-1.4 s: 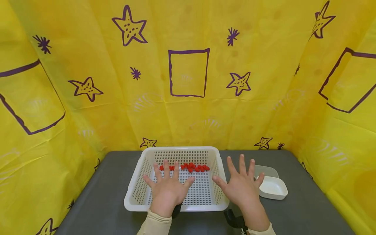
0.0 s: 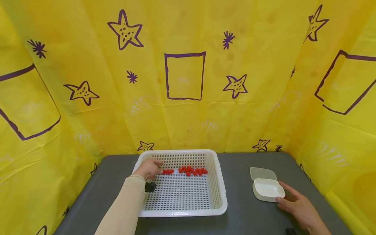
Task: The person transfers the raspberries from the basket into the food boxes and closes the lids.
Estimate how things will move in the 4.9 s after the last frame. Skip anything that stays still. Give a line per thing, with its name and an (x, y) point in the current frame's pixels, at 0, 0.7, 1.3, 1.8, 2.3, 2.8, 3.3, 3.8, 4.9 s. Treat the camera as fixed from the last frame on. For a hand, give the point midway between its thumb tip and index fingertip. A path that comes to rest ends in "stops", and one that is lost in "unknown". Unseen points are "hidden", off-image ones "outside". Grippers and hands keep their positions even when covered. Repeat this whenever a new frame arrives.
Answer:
red raspberry: hidden hidden hidden (194, 153) (246, 169) (263, 184) (261, 184) (261, 187) (261, 187)
left hand: (159, 170) (157, 176) (160, 172) (192, 153) (246, 169) (263, 186) (261, 185) (263, 174) (165, 167)

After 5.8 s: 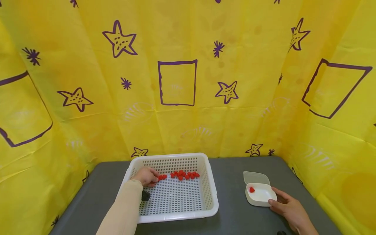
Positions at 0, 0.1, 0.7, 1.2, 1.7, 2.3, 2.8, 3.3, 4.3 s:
red raspberry: (157, 179) (157, 179) (168, 170) (177, 161) (225, 169) (251, 180) (268, 195) stops
left hand: (155, 180) (155, 180) (150, 178) (177, 159) (224, 167) (252, 183) (254, 180) (198, 151) (157, 178)

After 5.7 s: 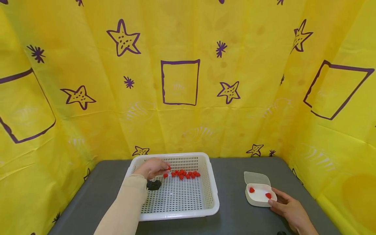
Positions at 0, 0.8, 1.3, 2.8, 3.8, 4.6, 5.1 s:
red raspberry: (169, 168) (221, 164) (247, 175) hidden hidden hidden hidden
left hand: (167, 167) (220, 166) (246, 176) (228, 158) (161, 173) (165, 181) (167, 175)

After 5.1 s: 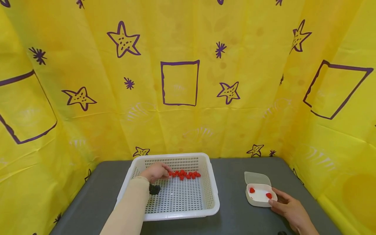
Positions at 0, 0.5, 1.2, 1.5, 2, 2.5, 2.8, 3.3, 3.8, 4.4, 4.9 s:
red raspberry: (170, 174) (188, 160) (235, 172) (252, 183) (255, 188) (264, 198) stops
left hand: (168, 175) (185, 160) (235, 172) (252, 184) (257, 190) (257, 185) (254, 175) (200, 158) (175, 175) (168, 184) (167, 183)

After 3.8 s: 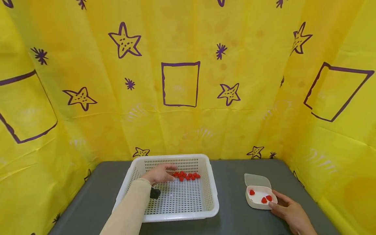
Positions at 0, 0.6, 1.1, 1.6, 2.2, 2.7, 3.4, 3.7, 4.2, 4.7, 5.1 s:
red raspberry: (174, 175) (169, 181) (170, 179) (191, 168) (227, 172) (249, 184) (255, 186) (258, 199) stops
left hand: (174, 176) (168, 185) (167, 184) (189, 169) (227, 173) (249, 185) (254, 187) (256, 186) (251, 178) (197, 158) (176, 171)

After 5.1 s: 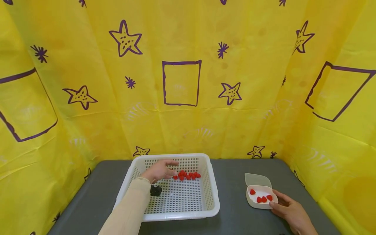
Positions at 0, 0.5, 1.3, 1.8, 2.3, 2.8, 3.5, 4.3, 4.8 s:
red raspberry: (175, 177) (175, 177) (175, 180) (174, 170) (184, 160) (221, 168) (252, 182) (252, 192) (252, 192)
left hand: (176, 171) (173, 179) (173, 183) (171, 174) (182, 160) (220, 168) (252, 183) (243, 167) (191, 158)

